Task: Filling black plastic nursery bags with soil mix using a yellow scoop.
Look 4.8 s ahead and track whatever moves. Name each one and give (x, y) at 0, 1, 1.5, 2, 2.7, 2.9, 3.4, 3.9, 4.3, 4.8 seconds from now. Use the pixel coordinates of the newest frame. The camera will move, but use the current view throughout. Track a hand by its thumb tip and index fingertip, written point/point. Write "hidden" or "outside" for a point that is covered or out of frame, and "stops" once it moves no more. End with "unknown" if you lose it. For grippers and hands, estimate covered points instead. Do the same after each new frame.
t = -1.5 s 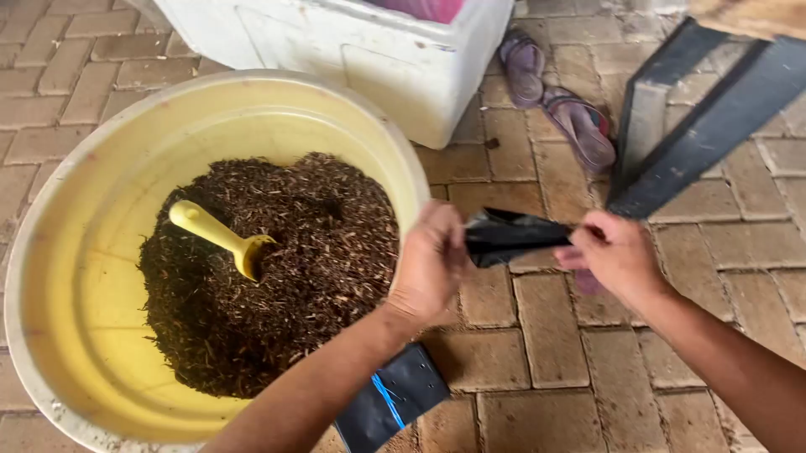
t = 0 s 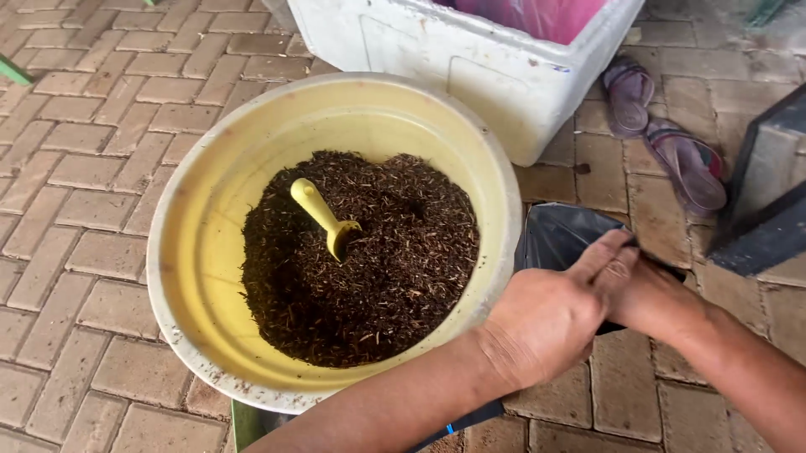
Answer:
black plastic nursery bag: (564, 245) (366, 261) (266, 216) (253, 240) (305, 252) (326, 256) (328, 259) (279, 180) (272, 174) (265, 196)
yellow plastic scoop: (327, 221) (327, 221) (327, 221) (379, 249) (411, 267) (403, 266) (385, 263) (369, 261) (376, 203) (363, 241)
left hand: (573, 319)/(623, 245) (316, 226)/(341, 219) (209, 212)/(240, 207) (253, 237)/(240, 201) (259, 212)/(289, 213) (271, 210)/(312, 219) (298, 217)/(303, 232) (230, 209)/(255, 206) (212, 202)/(229, 193) (191, 187)/(210, 183)
right hand: (577, 286)/(588, 279) (383, 269)/(376, 263) (323, 193)/(309, 141) (419, 260)/(408, 232) (327, 263)/(302, 258) (308, 260)/(303, 258) (321, 269)/(319, 254) (418, 295)/(423, 260) (421, 221)/(420, 207) (428, 264)/(426, 253)

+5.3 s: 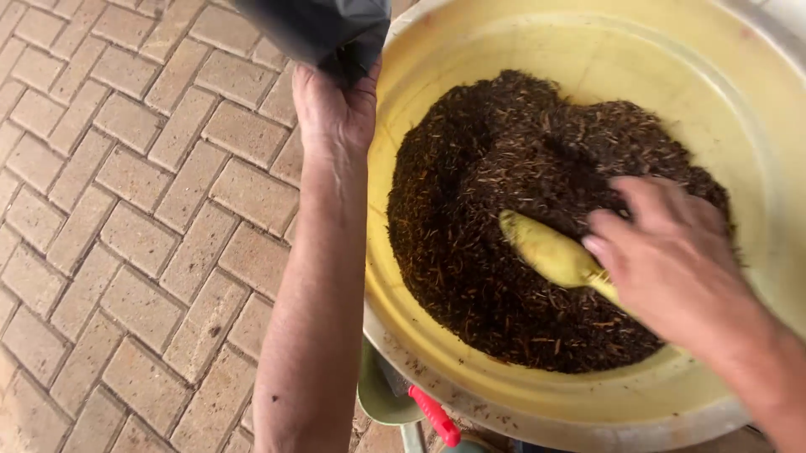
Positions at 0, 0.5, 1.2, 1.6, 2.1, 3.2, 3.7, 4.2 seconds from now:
black plastic nursery bag: (325, 31) (536, 34) (576, 64) (589, 59) (441, 62) (330, 129) stops
yellow plastic scoop: (573, 262) (573, 262) (573, 262) (573, 262) (559, 266) (600, 256) (621, 254) (598, 238)
left hand: (321, 34)/(330, 17) (424, 17)/(450, 41) (469, 26)/(490, 43) (479, 31)/(501, 50) (337, 49)/(353, 76) (275, 126)/(291, 124) (271, 129)/(281, 125) (271, 134)/(292, 123)
right hand: (583, 256)/(585, 243) (529, 177)/(526, 168) (493, 241)/(493, 246) (486, 251)/(468, 201) (592, 332)/(618, 297) (619, 286)/(625, 287) (653, 273)/(666, 295) (612, 277)/(616, 293)

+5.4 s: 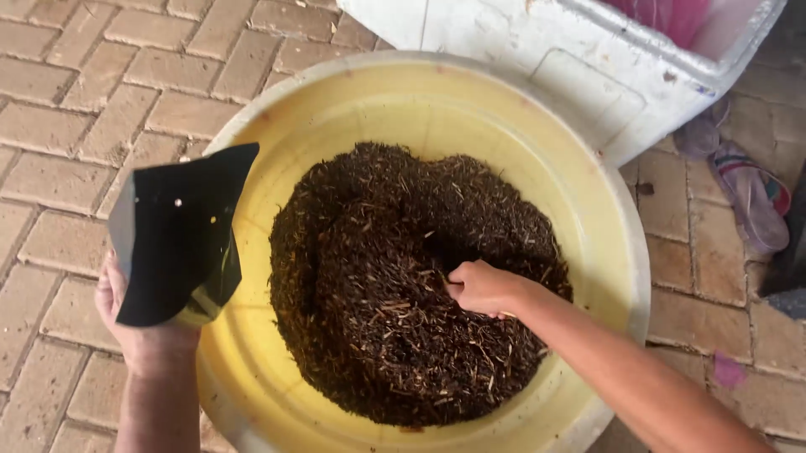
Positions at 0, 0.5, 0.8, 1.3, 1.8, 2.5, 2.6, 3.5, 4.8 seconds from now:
black plastic nursery bag: (180, 235) (208, 231) (199, 229) (186, 228) (220, 237) (260, 260) (268, 255) (341, 230) (418, 230)
yellow plastic scoop: hidden (481, 317) (406, 261) (468, 269) (480, 248) hidden hidden (621, 280) (570, 247)
left hand: (109, 262)/(130, 240) (124, 250)/(133, 245) (116, 255)/(113, 245) (107, 258)/(110, 251) (128, 251)/(141, 244) (156, 240)/(186, 241) (166, 237)/(197, 240) (253, 203)/(273, 193) (353, 218)/(379, 213)
right hand: (458, 291)/(459, 304) (444, 305)/(444, 311) (438, 286)/(456, 287) (497, 289)/(502, 294) (499, 253)/(509, 253) (445, 296)/(459, 307) (431, 299)/(447, 310) (579, 259)/(606, 278) (528, 225)/(546, 252)

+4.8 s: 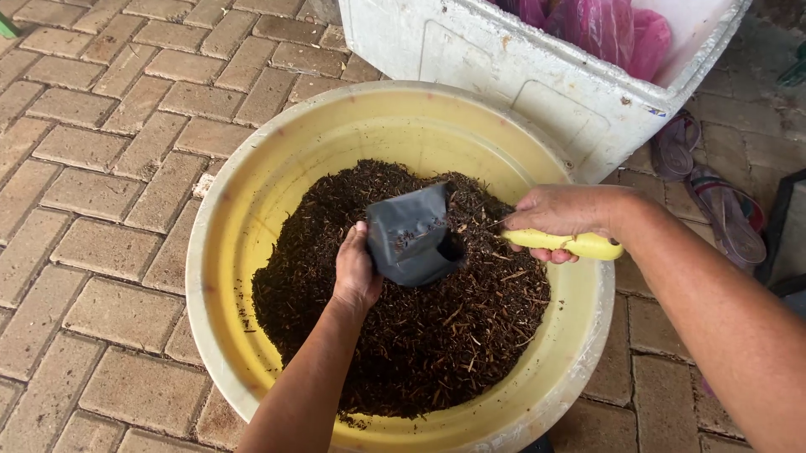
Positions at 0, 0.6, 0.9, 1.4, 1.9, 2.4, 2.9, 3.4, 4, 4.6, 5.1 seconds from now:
black plastic nursery bag: (412, 235) (422, 220) (403, 235) (351, 215) (375, 199) (337, 206) (384, 228) (398, 222) (373, 210) (383, 214) (390, 203)
yellow plastic scoop: (535, 239) (444, 202) (422, 205) (482, 250) (441, 295) (522, 288) (530, 234) (438, 189) (492, 233) (480, 292) (480, 292)
left hand: (355, 222)/(378, 220) (364, 224)/(405, 232) (348, 218)/(390, 215) (292, 204)/(323, 189) (293, 195)/(328, 184) (268, 211)/(299, 194) (329, 212)/(361, 205) (341, 217)/(377, 213) (318, 210)/(354, 199) (327, 216)/(353, 207) (329, 215)/(364, 204)
right hand: (504, 225)/(520, 250) (470, 225)/(493, 223) (467, 223)/(479, 197) (497, 258)/(527, 261) (432, 297)/(446, 314) (503, 280)/(525, 299) (497, 219)/(524, 249) (453, 214)/(478, 223) (515, 253)/(530, 271) (421, 232)/(426, 256) (443, 211)/(439, 229)

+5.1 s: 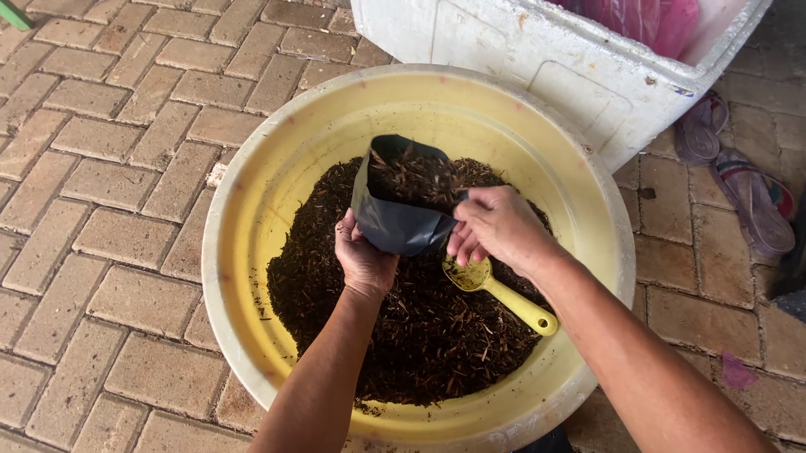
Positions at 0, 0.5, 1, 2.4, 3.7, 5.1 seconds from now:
black plastic nursery bag: (405, 198) (422, 214) (440, 222) (747, 290) (719, 338) hidden
pink plastic scrap: (735, 371) (735, 371) (735, 371) (735, 371) (736, 374) outside
left hand: (344, 210)/(379, 198) (362, 205)/(391, 199) (379, 211)/(407, 207) (667, 277)/(639, 281) (683, 327)/(646, 314) outside
right hand: (461, 207)/(456, 225) (475, 200)/(475, 219) (480, 218)/(483, 228) (794, 283)/(795, 308) (751, 379)/(759, 359) outside

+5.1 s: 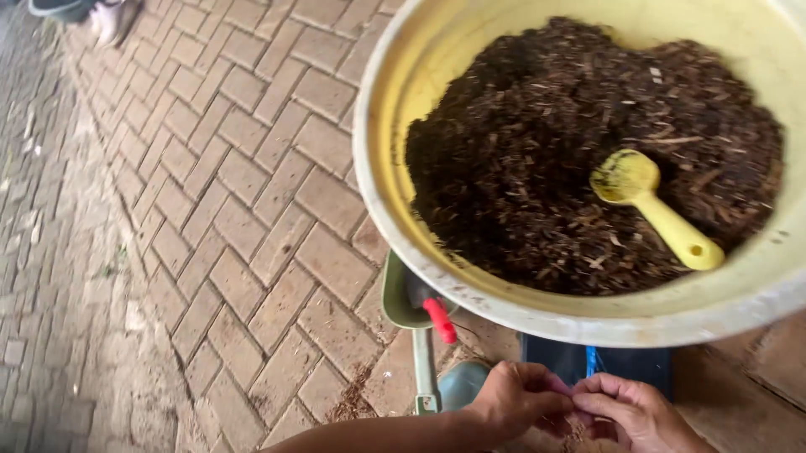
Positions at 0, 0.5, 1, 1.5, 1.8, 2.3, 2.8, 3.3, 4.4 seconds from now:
black plastic nursery bag: hidden hidden outside outside outside outside outside outside (477, 11)
yellow plastic scoop: (650, 205) (650, 205) (650, 205) (650, 205) (650, 205) (650, 205) (650, 205) (650, 205) (608, 172)
pink plastic scrap: (565, 391) (335, 244) (314, 242) hidden hidden hidden hidden hidden (312, 204)
left hand: (567, 401)/(566, 399) (337, 245)/(341, 248) (321, 241)/(298, 251) (554, 180)/(587, 126) outside outside outside outside (417, 39)/(478, 24)
right hand: (582, 398)/(572, 398) (659, 400)/(649, 397) outside outside outside outside outside outside (604, 201)/(635, 218)

